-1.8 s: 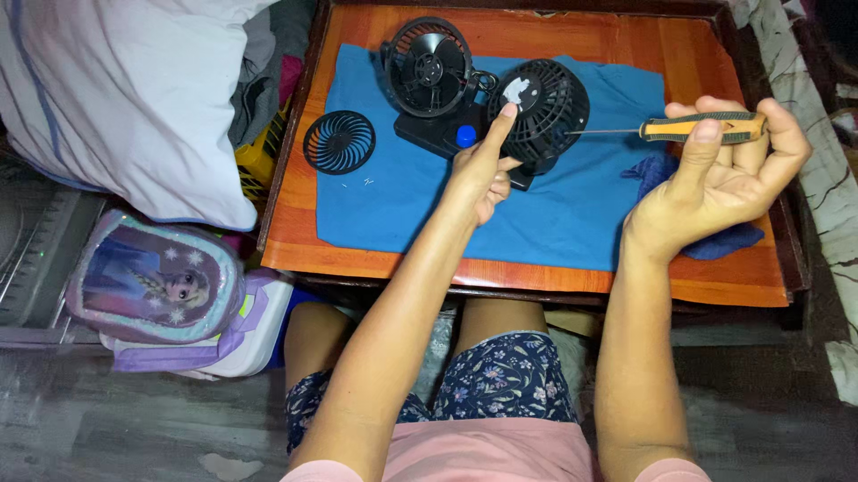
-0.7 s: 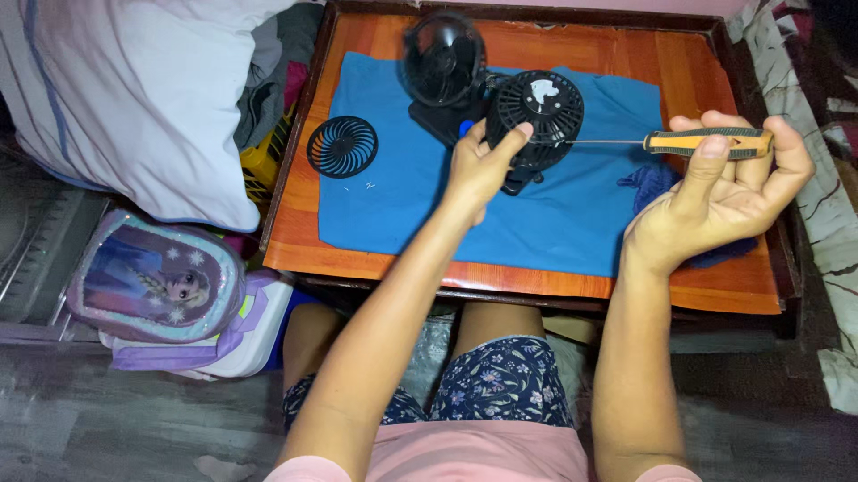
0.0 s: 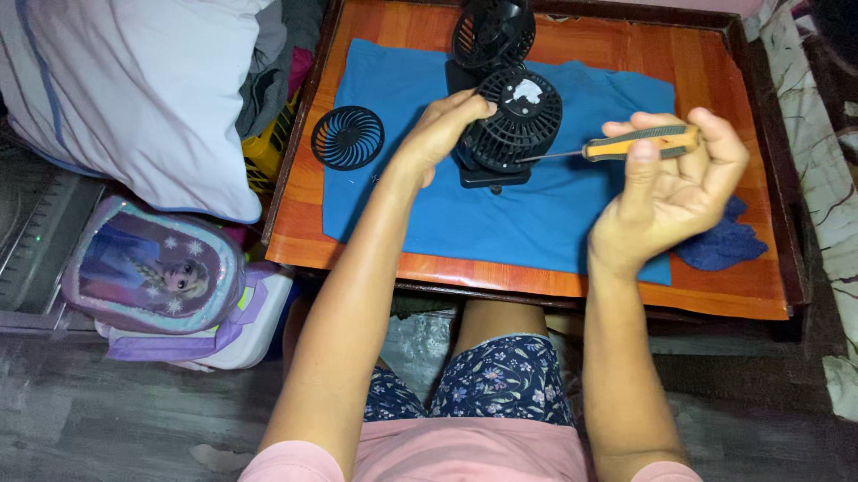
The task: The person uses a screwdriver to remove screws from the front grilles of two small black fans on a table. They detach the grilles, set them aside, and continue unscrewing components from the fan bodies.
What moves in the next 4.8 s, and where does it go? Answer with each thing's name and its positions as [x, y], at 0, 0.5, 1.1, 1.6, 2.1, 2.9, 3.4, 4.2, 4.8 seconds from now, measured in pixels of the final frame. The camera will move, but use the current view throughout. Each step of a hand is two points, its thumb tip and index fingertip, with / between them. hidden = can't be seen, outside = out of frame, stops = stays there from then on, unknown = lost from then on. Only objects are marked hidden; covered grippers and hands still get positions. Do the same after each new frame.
orange and black screwdriver: [622, 146] [567, 132] [549, 116] [542, 114] [540, 121] [546, 121] stops
left hand: [490, 105]/[494, 91] [485, 184]/[493, 172] [498, 173]/[508, 164] [500, 172]/[510, 167] stops
right hand: [647, 138]/[699, 120] [565, 123]/[614, 95] [539, 106]/[575, 73] [540, 103]/[567, 53] [545, 106]/[561, 58] [559, 107]/[569, 66] [554, 108]/[564, 68] [549, 105]/[564, 65] [563, 101]/[574, 53]

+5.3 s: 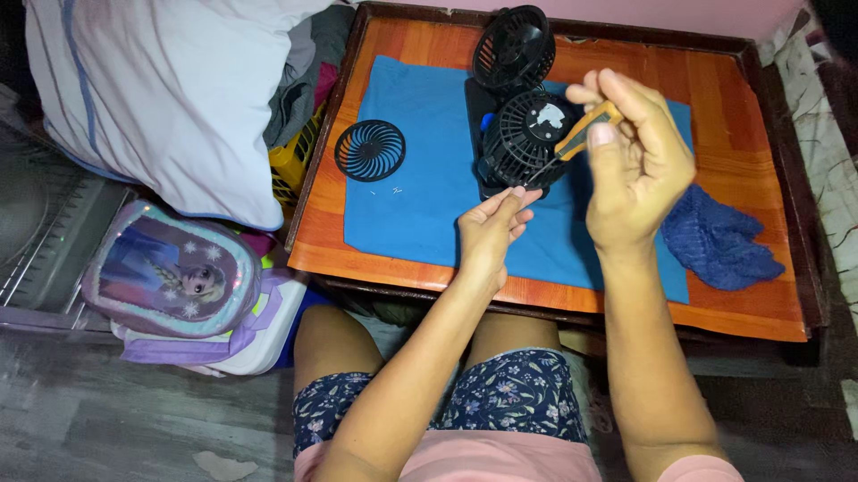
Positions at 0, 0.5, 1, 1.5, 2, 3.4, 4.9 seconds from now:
orange and black screwdriver: [575, 139] [575, 143] [569, 138] [575, 140] [578, 139] [572, 159] [511, 177]
left hand: [519, 191]/[528, 187] [520, 191]/[531, 188] [520, 191]/[528, 187] [520, 192]/[527, 188] [523, 193]/[526, 187] [522, 186]/[537, 198] [390, 196]/[382, 192]
right hand: [585, 128]/[603, 81] [567, 123]/[593, 86] [575, 120]/[594, 80] [585, 123]/[600, 76] [585, 122]/[602, 70] [570, 147]/[588, 111] [519, 172]/[558, 157]

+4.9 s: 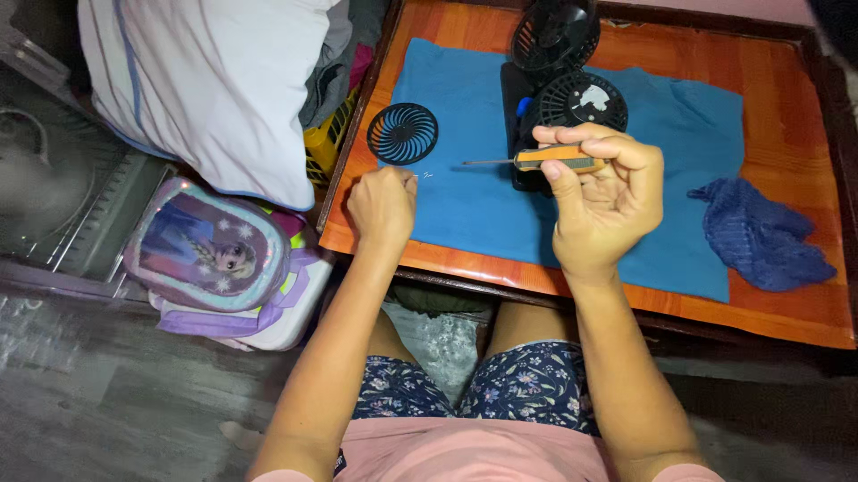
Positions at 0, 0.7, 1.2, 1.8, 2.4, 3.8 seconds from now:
black dual-head fan: [562, 90] [562, 90] [569, 89] [572, 95] [567, 90] [555, 130]
orange and black screwdriver: [542, 161] [703, 146] [703, 148] [727, 141] [714, 143] [638, 157]
left hand: [417, 179]/[408, 174] [542, 134]/[482, 135] [573, 142]/[570, 164] [539, 142]/[532, 155] [537, 129]/[522, 140] [509, 127]/[494, 141]
right hand: [550, 156]/[593, 141] [727, 141]/[797, 142] [728, 144]/[793, 144] [755, 138]/[821, 136] [740, 137]/[807, 134] [662, 148]/[722, 136]

